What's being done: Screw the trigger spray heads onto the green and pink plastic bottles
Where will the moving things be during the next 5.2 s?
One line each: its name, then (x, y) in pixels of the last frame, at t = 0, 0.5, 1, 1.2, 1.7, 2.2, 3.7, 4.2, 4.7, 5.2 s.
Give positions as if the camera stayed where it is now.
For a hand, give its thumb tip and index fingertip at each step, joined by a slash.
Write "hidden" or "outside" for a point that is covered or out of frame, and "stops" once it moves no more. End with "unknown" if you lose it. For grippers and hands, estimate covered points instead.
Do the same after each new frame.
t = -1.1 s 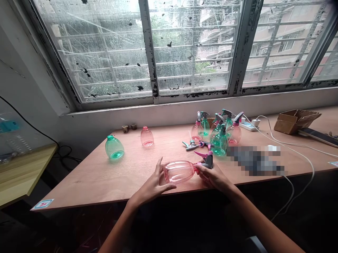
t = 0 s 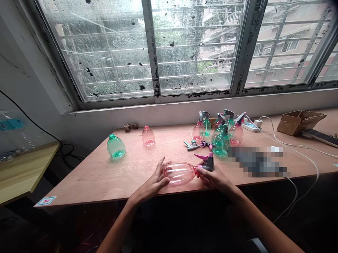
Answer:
left hand: (173, 183)/(165, 155) (176, 190)/(167, 157) (169, 173)/(167, 158) (170, 175)/(169, 160) (174, 184)/(168, 158) (176, 190)/(169, 158) (175, 182)/(170, 159) (174, 181)/(168, 158) (175, 185)/(166, 158) (176, 189)/(168, 158)

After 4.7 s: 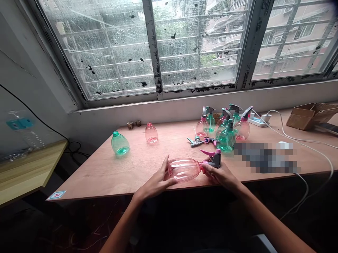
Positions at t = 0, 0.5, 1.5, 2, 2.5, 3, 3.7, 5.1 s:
left hand: (178, 180)/(169, 154) (179, 185)/(171, 154) (181, 188)/(172, 155) (181, 187)/(170, 152) (181, 187)/(171, 153) (181, 187)/(172, 154) (178, 180)/(172, 154) (180, 182)/(171, 152)

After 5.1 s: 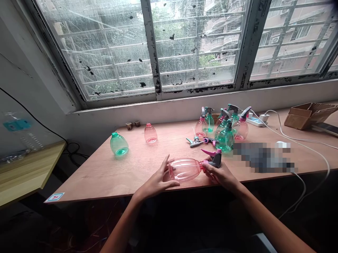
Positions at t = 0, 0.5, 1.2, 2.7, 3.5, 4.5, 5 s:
left hand: (179, 183)/(170, 153) (176, 175)/(171, 155) (180, 184)/(171, 153) (178, 184)/(170, 154) (176, 174)/(171, 154) (178, 182)/(174, 157) (177, 179)/(173, 156)

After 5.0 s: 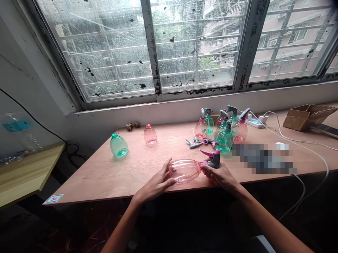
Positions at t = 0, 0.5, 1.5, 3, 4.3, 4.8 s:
left hand: (177, 180)/(173, 157) (177, 182)/(171, 156) (180, 192)/(170, 156) (178, 184)/(171, 156) (180, 188)/(173, 158) (177, 183)/(174, 160)

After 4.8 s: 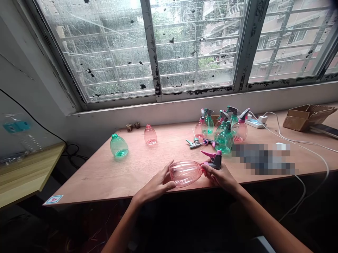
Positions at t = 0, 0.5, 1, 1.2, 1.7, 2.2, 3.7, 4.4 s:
pink plastic bottle: (186, 173) (186, 172) (185, 171) (185, 171) (186, 172) (185, 172) (184, 178) (177, 187)
pink and black trigger spray head: (215, 162) (215, 162) (214, 161) (215, 161) (214, 161) (214, 161) (216, 172) (212, 184)
left hand: (178, 184)/(175, 160) (180, 192)/(173, 158) (180, 188)/(173, 157) (179, 185)/(174, 158) (181, 191)/(172, 157) (181, 190)/(172, 157) (178, 192)/(173, 160) (164, 178)/(169, 171)
right hand: (203, 165)/(205, 170) (202, 165)/(204, 168) (202, 165)/(204, 169) (202, 166)/(203, 169) (202, 165)/(204, 170) (202, 164)/(205, 170) (204, 174)/(202, 172) (199, 180)/(200, 184)

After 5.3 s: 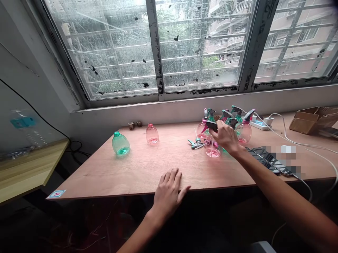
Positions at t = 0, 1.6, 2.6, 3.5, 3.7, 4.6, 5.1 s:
pink plastic bottle: (152, 134) hidden (150, 125) (162, 168) (163, 171) (170, 171) (175, 172)
pink and black trigger spray head: hidden (200, 141) (180, 161) (234, 163) (217, 161) (201, 163) (206, 162)
right hand: (210, 129)/(215, 128) (185, 141)/(194, 137) (178, 157)/(182, 158) (232, 166)/(227, 162) (216, 163)/(212, 160) (191, 167)/(193, 170) (195, 167)/(194, 168)

